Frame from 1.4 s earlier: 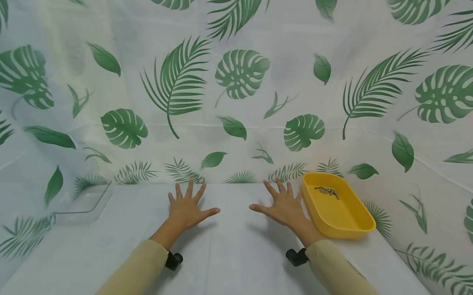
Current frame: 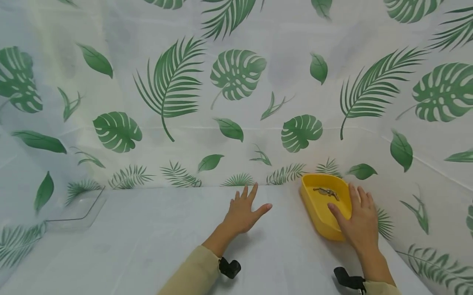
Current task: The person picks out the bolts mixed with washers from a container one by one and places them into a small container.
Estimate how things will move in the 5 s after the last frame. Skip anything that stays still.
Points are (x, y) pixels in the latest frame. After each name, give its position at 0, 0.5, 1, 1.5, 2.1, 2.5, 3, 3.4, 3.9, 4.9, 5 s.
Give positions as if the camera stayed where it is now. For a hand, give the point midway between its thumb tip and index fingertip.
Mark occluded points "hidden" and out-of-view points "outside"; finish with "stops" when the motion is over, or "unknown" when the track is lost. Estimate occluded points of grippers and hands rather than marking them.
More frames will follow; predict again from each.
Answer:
yellow plastic tub: (330, 206) (330, 206) (335, 207) (336, 207) (328, 208) (323, 208) (312, 207) (302, 207) (289, 208) (250, 209) (246, 209)
left hand: (271, 194) (303, 202) (317, 201) (322, 205) (315, 208) (312, 207) (299, 208) (290, 208) (275, 209) (235, 209) (230, 210)
right hand: (347, 193) (360, 201) (374, 207) (372, 210) (363, 212) (360, 214) (347, 212) (338, 212) (323, 210) (283, 208) (279, 208)

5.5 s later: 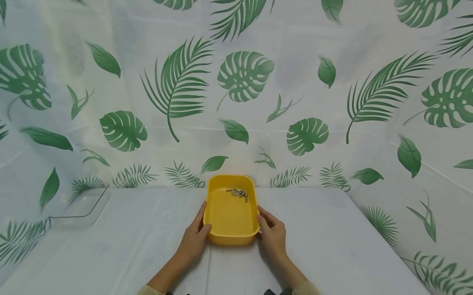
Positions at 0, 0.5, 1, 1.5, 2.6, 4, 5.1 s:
left hand: (215, 211) (208, 209) (205, 208) (207, 207) (229, 185) (242, 193) (247, 194)
right hand: (266, 210) (257, 210) stops

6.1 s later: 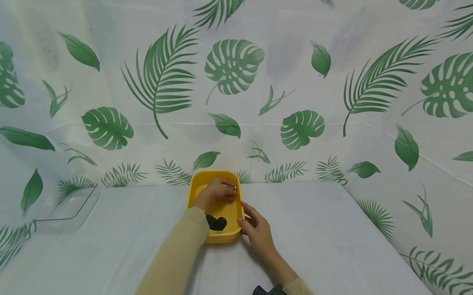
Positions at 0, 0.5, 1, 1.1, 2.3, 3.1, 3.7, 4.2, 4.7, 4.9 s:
small clear container: (67, 208) (67, 208) (67, 208) (67, 208) (67, 208) (67, 208) (70, 207) (81, 208) (93, 208) (92, 208)
silver bolt: (233, 189) (225, 186) (210, 183) (205, 182) (119, 178) (80, 185) (82, 191) (97, 191) (100, 186) (97, 186)
left hand: (244, 190) (237, 189) (224, 185) (219, 185) (140, 179) (96, 186) (99, 192) (114, 192) (119, 186) (116, 186)

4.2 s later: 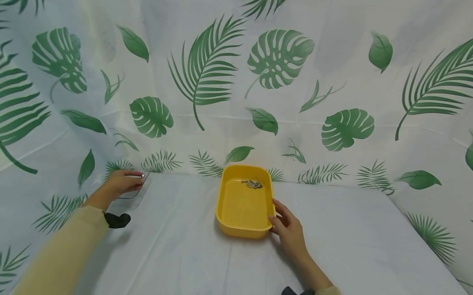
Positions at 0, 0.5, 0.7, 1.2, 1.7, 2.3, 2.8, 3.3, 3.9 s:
silver bolt: (138, 176) (141, 172) (139, 172) (140, 175) (147, 180) (149, 183) (155, 187) stops
left hand: (152, 178) (156, 173) (154, 173) (154, 176) (158, 182) (157, 183) (164, 168) (204, 167) (244, 167)

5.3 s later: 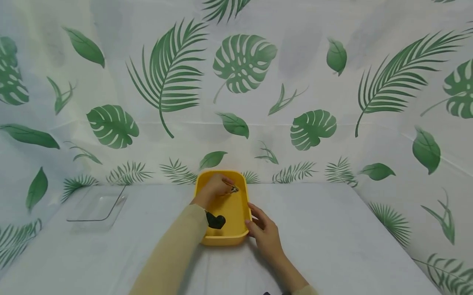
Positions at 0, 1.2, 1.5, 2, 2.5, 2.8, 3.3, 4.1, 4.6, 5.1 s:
silver bolt: hidden hidden hidden (239, 185) (233, 178) (226, 175) (208, 177) (159, 180) (131, 182) (114, 187)
left hand: (241, 187) (248, 192) (249, 190) (248, 187) (241, 179) (236, 175) (217, 176) (169, 177) (142, 179) (125, 187)

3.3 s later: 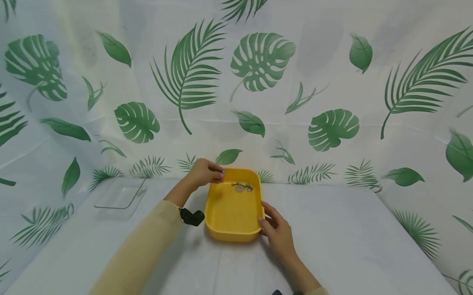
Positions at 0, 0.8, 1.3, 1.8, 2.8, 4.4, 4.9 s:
silver bolt: (222, 174) (176, 175) (151, 175) (136, 180) (136, 189) hidden hidden
left hand: (232, 173) (186, 173) (161, 174) (145, 180) (145, 190) (160, 169) (205, 171)

